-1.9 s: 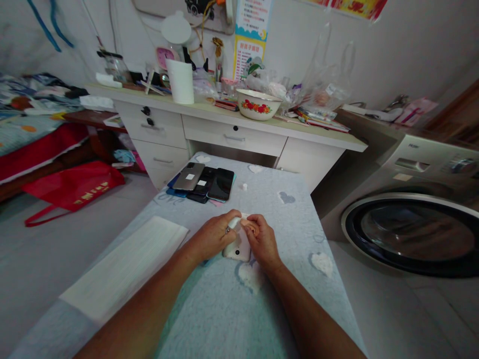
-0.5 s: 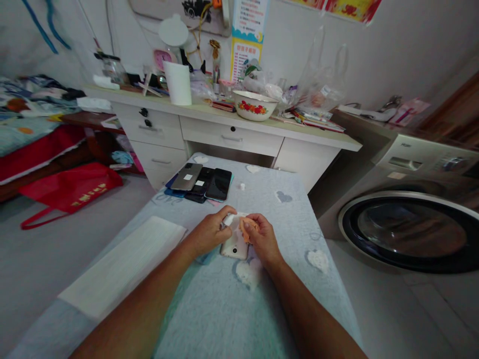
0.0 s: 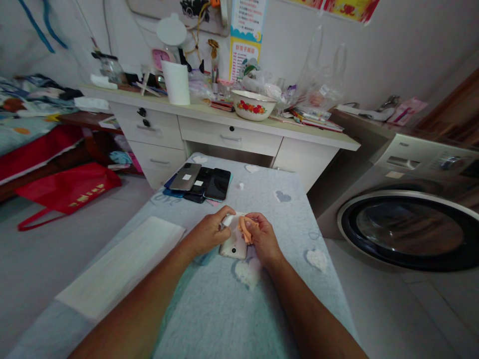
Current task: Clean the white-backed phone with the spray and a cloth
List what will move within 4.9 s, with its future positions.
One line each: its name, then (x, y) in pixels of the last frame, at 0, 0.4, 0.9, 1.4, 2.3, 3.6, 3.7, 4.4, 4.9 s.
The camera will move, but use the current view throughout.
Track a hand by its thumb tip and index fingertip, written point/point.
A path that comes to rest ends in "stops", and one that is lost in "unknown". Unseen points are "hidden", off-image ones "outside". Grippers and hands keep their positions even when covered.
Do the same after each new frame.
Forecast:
small clear spray bottle: (222, 227) (222, 228) (225, 226) (247, 206) (277, 182) (279, 188) stops
small orange cloth: (245, 229) (244, 230) (245, 230) (265, 221) (269, 219) (264, 218) stops
left hand: (228, 230)/(235, 219) (229, 231)/(237, 219) (230, 231)/(237, 218) (250, 215)/(247, 202) (280, 186)/(277, 177) (244, 189)/(248, 189) (244, 189)/(248, 191) (283, 169)/(287, 170) (280, 176)/(287, 174)
right hand: (246, 222)/(247, 219) (246, 223)/(246, 221) (246, 224)/(246, 222) (265, 218)/(262, 215) (269, 214)/(268, 214) (266, 219)/(261, 216) stops

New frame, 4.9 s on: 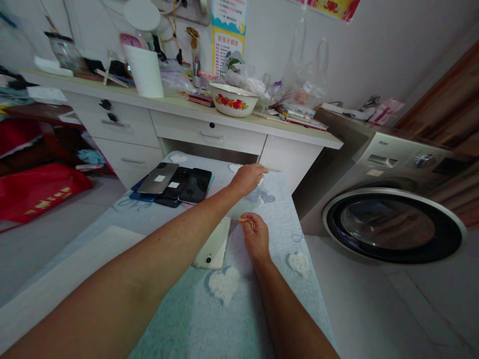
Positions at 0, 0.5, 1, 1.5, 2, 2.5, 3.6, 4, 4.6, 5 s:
small clear spray bottle: (254, 193) (254, 191) (252, 178) (237, 173) (236, 178) stops
small translucent bottle cap: hidden hidden (256, 168) (241, 164) stops
small orange cloth: (245, 220) (244, 220) (245, 220) (241, 224) (231, 226) (225, 228) hidden hidden hidden hidden
left hand: (262, 176)/(269, 174) (262, 177)/(270, 171) (257, 181)/(255, 173) (241, 177)/(241, 165) (208, 217)/(218, 208) (203, 225)/(216, 212) (203, 220)/(215, 214) (204, 219)/(215, 212) (202, 220)/(214, 208) (199, 219)/(209, 202)
right hand: (246, 224)/(240, 219) (245, 223)/(240, 218) (246, 223)/(240, 219) (242, 222)/(238, 218) (231, 223)/(228, 220) (227, 230)/(220, 229) (216, 259)/(207, 265) (221, 222)/(215, 224) (208, 229)/(202, 233) (206, 232)/(199, 237)

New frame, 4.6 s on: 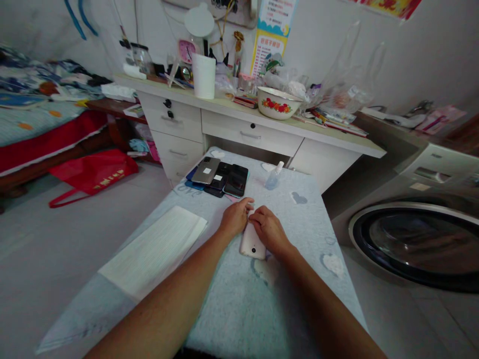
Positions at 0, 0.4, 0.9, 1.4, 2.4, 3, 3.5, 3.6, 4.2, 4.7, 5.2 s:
left hand: (245, 212)/(254, 202) (242, 210)/(250, 197) (242, 209)/(247, 194) (242, 208)/(248, 194) (247, 213)/(252, 201) (246, 213)/(254, 203) (248, 212)/(255, 212) stops
right hand: (253, 220)/(246, 222) (251, 222)/(244, 226) (249, 221)/(244, 224) (253, 218)/(247, 221) (267, 213)/(262, 215) (264, 214)/(260, 216) (268, 246)/(261, 248) (268, 253)/(261, 256) (246, 252)/(244, 262) (251, 255)/(246, 262) (255, 258)/(250, 264)

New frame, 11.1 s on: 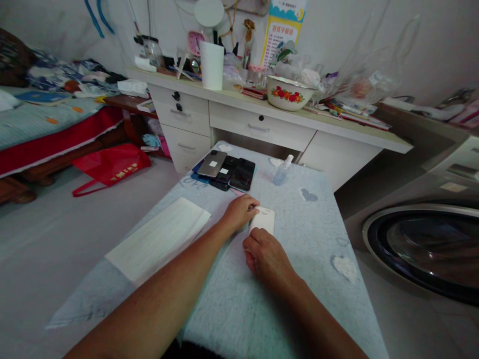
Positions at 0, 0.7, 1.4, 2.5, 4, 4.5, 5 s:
right hand: (251, 249)/(248, 255) (252, 250)/(247, 252) (252, 249)/(247, 252) (253, 249)/(248, 252) (258, 254)/(254, 259) (264, 257)/(259, 261) (278, 259)/(274, 264)

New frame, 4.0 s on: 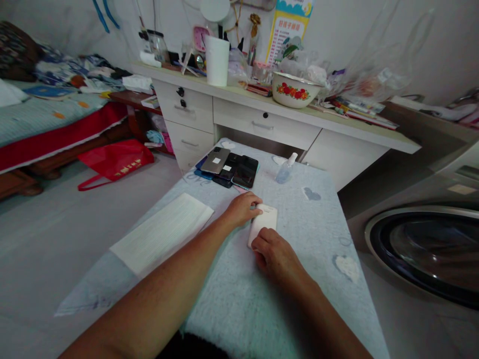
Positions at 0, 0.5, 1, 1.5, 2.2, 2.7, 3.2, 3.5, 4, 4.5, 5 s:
right hand: (260, 251)/(256, 255) (266, 254)/(261, 258) (280, 256)/(277, 260) (261, 250)/(256, 254) (270, 248)/(260, 249) (269, 241)/(262, 243) (266, 230)/(260, 231) (254, 245)/(247, 250) (274, 252)/(269, 257) (270, 243)/(264, 244) (271, 242)/(266, 243)

